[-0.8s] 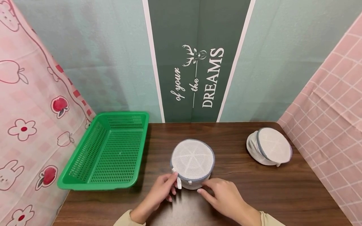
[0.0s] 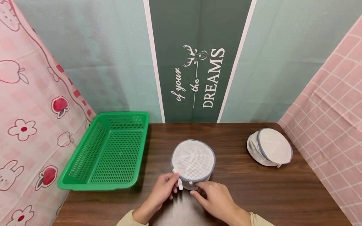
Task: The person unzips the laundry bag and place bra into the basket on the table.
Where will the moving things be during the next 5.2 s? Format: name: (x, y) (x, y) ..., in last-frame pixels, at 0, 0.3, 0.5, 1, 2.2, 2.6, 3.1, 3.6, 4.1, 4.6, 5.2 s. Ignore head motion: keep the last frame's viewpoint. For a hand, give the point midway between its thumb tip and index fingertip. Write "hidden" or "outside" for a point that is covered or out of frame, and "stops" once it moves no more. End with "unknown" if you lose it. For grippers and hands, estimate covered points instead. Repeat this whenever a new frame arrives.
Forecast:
left hand: (182, 182) (183, 181) (185, 182) (187, 184) (189, 186) (189, 184) (191, 183) stops
right hand: (196, 193) (196, 193) (197, 193) (199, 193) (207, 192) (207, 191) (205, 192) (204, 192) (205, 191) stops

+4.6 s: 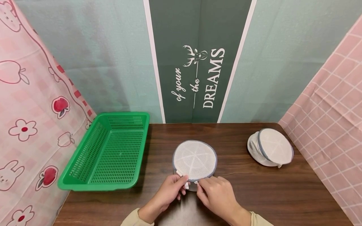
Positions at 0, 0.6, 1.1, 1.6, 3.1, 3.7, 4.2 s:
right hand: (206, 191) (208, 191) (209, 190) (213, 190) (227, 184) (230, 179) (231, 178)

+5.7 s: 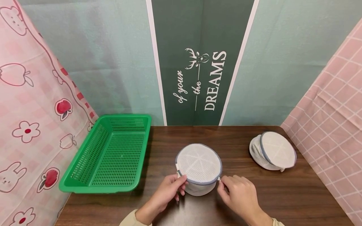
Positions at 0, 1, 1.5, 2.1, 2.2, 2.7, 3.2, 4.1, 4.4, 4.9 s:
left hand: (191, 183) (199, 190) (199, 190) (198, 192) (197, 192) (197, 192) (197, 191) stops
right hand: (231, 189) (222, 196) (214, 198) (209, 200) (209, 199) (210, 199) (214, 196) (219, 195) (218, 195) (222, 194)

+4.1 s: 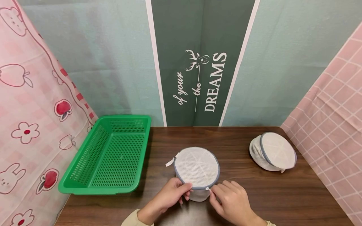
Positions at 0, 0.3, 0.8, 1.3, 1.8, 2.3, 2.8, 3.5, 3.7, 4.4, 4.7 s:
left hand: (196, 192) (195, 192) (194, 192) (194, 192) (192, 192) (191, 191) (190, 190) (187, 185) (186, 182) (188, 183) (193, 191)
right hand: (219, 196) (219, 196) (222, 195) (225, 194) (228, 192) (231, 187) (232, 187) (231, 193) (229, 195) (223, 196) (221, 196)

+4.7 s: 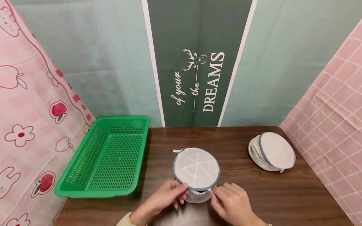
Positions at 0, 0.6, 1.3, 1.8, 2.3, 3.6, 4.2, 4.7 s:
right hand: (220, 198) (215, 200) (205, 200) (204, 201) (207, 201) (216, 196) (222, 193) (228, 187)

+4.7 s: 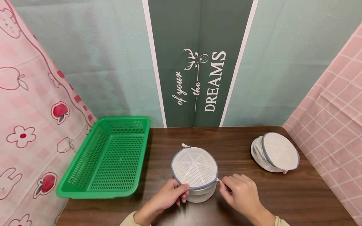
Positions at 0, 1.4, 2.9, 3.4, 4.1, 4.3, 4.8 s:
left hand: (191, 194) (188, 193) (185, 188) (183, 180) (180, 175) (180, 177) (188, 188)
right hand: (230, 188) (234, 180) (236, 186) (234, 192) (221, 198) (221, 197) (217, 196)

